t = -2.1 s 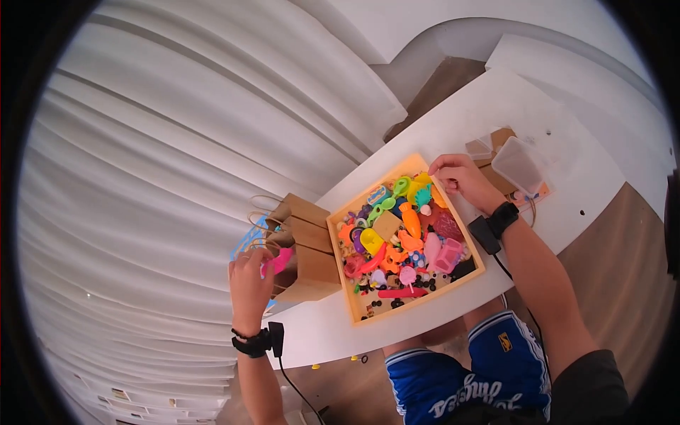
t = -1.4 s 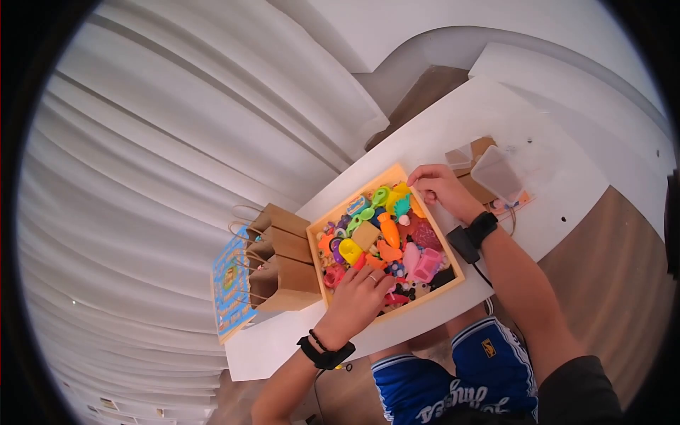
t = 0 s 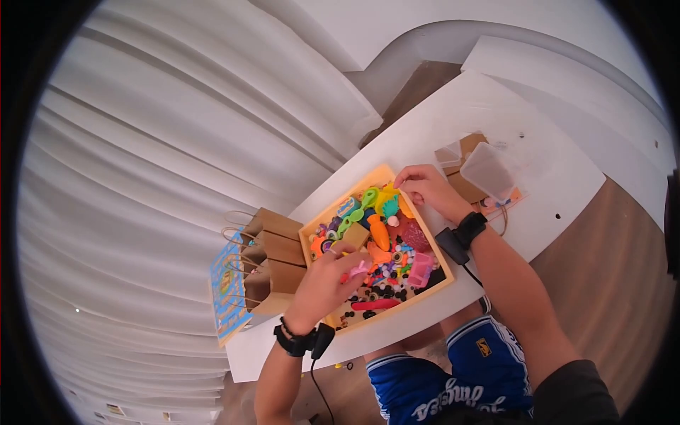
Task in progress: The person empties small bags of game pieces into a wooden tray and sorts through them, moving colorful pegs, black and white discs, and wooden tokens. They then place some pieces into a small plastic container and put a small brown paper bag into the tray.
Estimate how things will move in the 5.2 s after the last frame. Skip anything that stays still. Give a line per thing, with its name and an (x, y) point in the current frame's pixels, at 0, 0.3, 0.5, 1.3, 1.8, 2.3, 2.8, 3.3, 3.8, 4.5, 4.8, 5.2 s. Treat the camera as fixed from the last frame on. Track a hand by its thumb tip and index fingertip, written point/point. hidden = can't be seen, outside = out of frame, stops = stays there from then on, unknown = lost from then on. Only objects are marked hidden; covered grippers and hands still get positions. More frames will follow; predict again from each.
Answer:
light pink toy pieces: (357, 270) (269, 273) (247, 280) hidden hidden hidden hidden hidden hidden hidden hidden hidden
translucent pink toy basket: (421, 270) (421, 270) (421, 270) (422, 267) (322, 260) (295, 275) (272, 288) stops
yellow toy banana: (385, 198) (385, 198) (385, 198) (385, 198) (385, 198) (385, 198) (385, 198) (385, 198) (385, 198) (385, 198) (385, 198) (382, 212)
left hand: (362, 277)/(369, 260) (275, 280)/(276, 268) (249, 285)/(253, 273) (419, 277)/(411, 257) (309, 262)/(307, 255) (264, 269)/(261, 264) (322, 266)/(320, 282) (312, 282)/(318, 291) (309, 280)/(317, 292) (303, 283)/(318, 289) (305, 283)/(319, 287) (308, 282)/(324, 280)
right hand: (403, 186)/(398, 190) (403, 187)/(398, 190) (403, 187)/(398, 190) (404, 188)/(399, 190) (404, 187)/(398, 190) (404, 188)/(400, 190) (404, 189)/(399, 191) (400, 194)/(396, 194) (352, 248)/(340, 241) (357, 287)/(344, 279) (381, 242)/(366, 219) (370, 234)/(357, 220)

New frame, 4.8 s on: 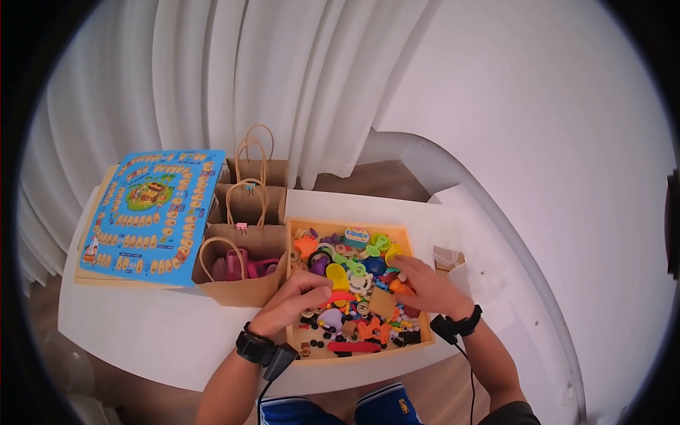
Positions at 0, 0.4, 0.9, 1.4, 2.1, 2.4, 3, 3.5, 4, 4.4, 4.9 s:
yellow toy banana: (394, 253) (387, 263) (384, 264) (364, 246) (330, 214) (280, 211) hidden hidden hidden hidden hidden
yellow rounded plastic toy: (337, 276) (337, 276) (337, 276) (337, 276) (356, 201) (255, 201) hidden hidden hidden hidden hidden
orange star-shaped toy: (306, 246) (306, 246) (306, 246) (306, 246) (306, 246) (306, 246) (306, 246) (306, 246) (307, 243) (335, 246) (343, 230)
orange toy carrot: (402, 289) (402, 289) (402, 289) (402, 289) (402, 289) (402, 289) (402, 289) (402, 289) (402, 289) (402, 289) (400, 312)
light green toy scissors: (347, 262) (347, 262) (347, 262) (347, 262) (347, 262) (347, 262) (343, 262) (362, 256) (362, 284) stops
right hand: (398, 289)/(394, 262) (402, 278)/(395, 259) (391, 274)/(386, 261) (339, 288)/(328, 271) (343, 218)/(339, 200) (271, 196)/(274, 180) (356, 279)/(360, 269) (386, 251)/(385, 252) (317, 249)/(315, 238) (338, 246)/(335, 234) (399, 326)/(404, 311)

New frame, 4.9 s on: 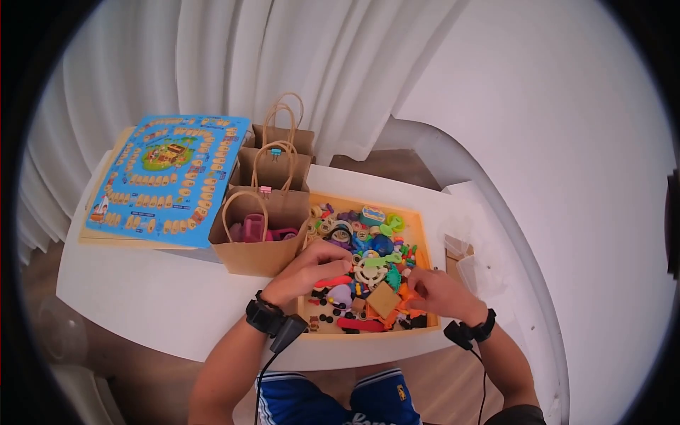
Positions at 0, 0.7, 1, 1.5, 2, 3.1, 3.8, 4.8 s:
orange star-shaped toy: (363, 206) (384, 173) (282, 166) hidden hidden hidden hidden hidden
orange toy carrot: (410, 294) (377, 198) (275, 178) hidden hidden hidden hidden hidden
orange animal-shaped toy: (382, 317) (382, 317) (382, 317) (382, 317) (382, 317) (385, 316) (346, 153) hidden
tan wooden square: (384, 300) (384, 300) (384, 300) (379, 300) (394, 266) (368, 238) stops
right hand: (408, 308)/(415, 294) (376, 178)/(377, 170) (293, 149)/(302, 142) (390, 305)/(381, 285) (400, 275)/(400, 261) (386, 325)/(386, 306) (340, 163)/(345, 151) (424, 271)/(413, 254)

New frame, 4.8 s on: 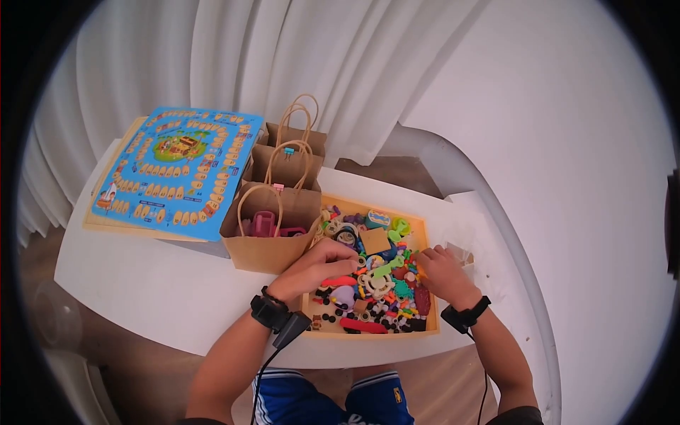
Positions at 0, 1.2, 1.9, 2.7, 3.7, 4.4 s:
tan wooden square: (375, 240) (374, 242) (368, 172) hidden hidden hidden
black ring and tape roll: (346, 236) (346, 236) (346, 236) (347, 234) (352, 141) hidden
left hand: (357, 264)/(350, 277) (357, 266)/(354, 274) (358, 265)/(347, 274) (356, 265)/(355, 274) (355, 264)/(358, 267) (356, 264)/(360, 266)
right hand: (426, 276)/(416, 259) (386, 253)/(375, 226) (383, 176)/(379, 170) (357, 237)/(345, 221) (356, 141)/(350, 141) (377, 216)/(371, 204)

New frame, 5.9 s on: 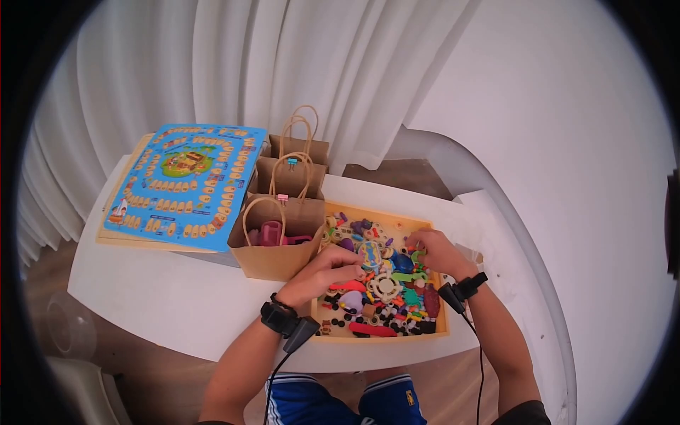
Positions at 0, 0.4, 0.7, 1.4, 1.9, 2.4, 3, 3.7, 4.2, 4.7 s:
light green toy scissors: (408, 276) (408, 276) (408, 276) (409, 275) (401, 267) (334, 155) hidden hidden hidden hidden
green plastic toy scoop: (418, 257) (419, 260) (420, 263) (424, 270) (405, 242) (365, 188) hidden hidden hidden hidden
lime green round lid: hidden (421, 231) (421, 231) (421, 231) (421, 231) (420, 231) (420, 232) (417, 235) (363, 172) hidden
left hand: (362, 269)/(362, 274) (359, 269)/(365, 272) (359, 268)/(364, 272) (359, 268)/(364, 272) (360, 266)/(358, 273) (360, 269)/(358, 276) (362, 270)/(347, 278) (359, 267)/(341, 275) (357, 271)/(362, 269) (358, 274)/(363, 271)
right hand: (418, 257)/(409, 246) (421, 258)/(410, 241) (420, 259)/(413, 242) (417, 278)/(411, 267) (411, 274)/(414, 262) (327, 165)/(338, 167) (427, 240)/(420, 231) (423, 237)/(416, 232) (365, 181)/(360, 173) (365, 255)/(361, 238)

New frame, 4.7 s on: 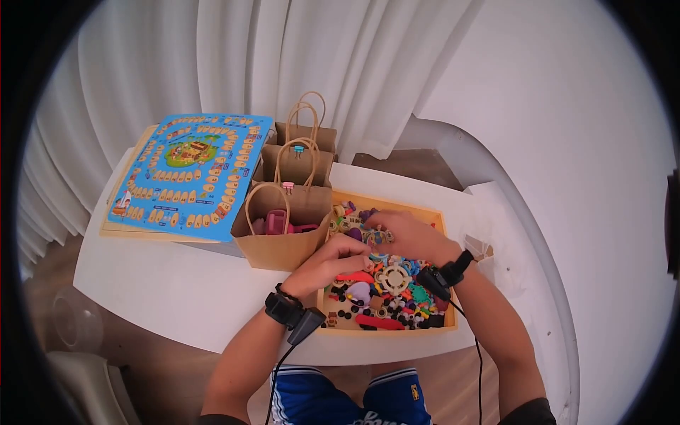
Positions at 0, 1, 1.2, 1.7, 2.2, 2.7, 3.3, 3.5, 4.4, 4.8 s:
teal toy tin with label: (377, 237) (368, 275) (388, 261) (385, 261) (385, 249) (346, 127) hidden hidden hidden hidden
red curved plastic toy: (355, 277) (346, 278) (374, 259) (381, 251) (386, 239) (344, 119) hidden hidden hidden hidden
left hand: (365, 265)/(371, 262) (369, 258)/(353, 270) (369, 258)/(355, 271) (368, 255)/(358, 268) (369, 257)/(359, 269) (369, 261)/(357, 272) (367, 262)/(370, 260) (369, 260)/(358, 271) (382, 264)/(353, 271) (409, 285)/(408, 269)
right hand: (374, 245)/(370, 228) (369, 292)/(363, 266) (386, 282)/(380, 257) (390, 275)/(383, 252) (387, 266)/(380, 240) (342, 141)/(344, 124) (425, 201)/(421, 198) (458, 223)/(454, 222) (459, 227)/(456, 226) (460, 228)/(457, 228)

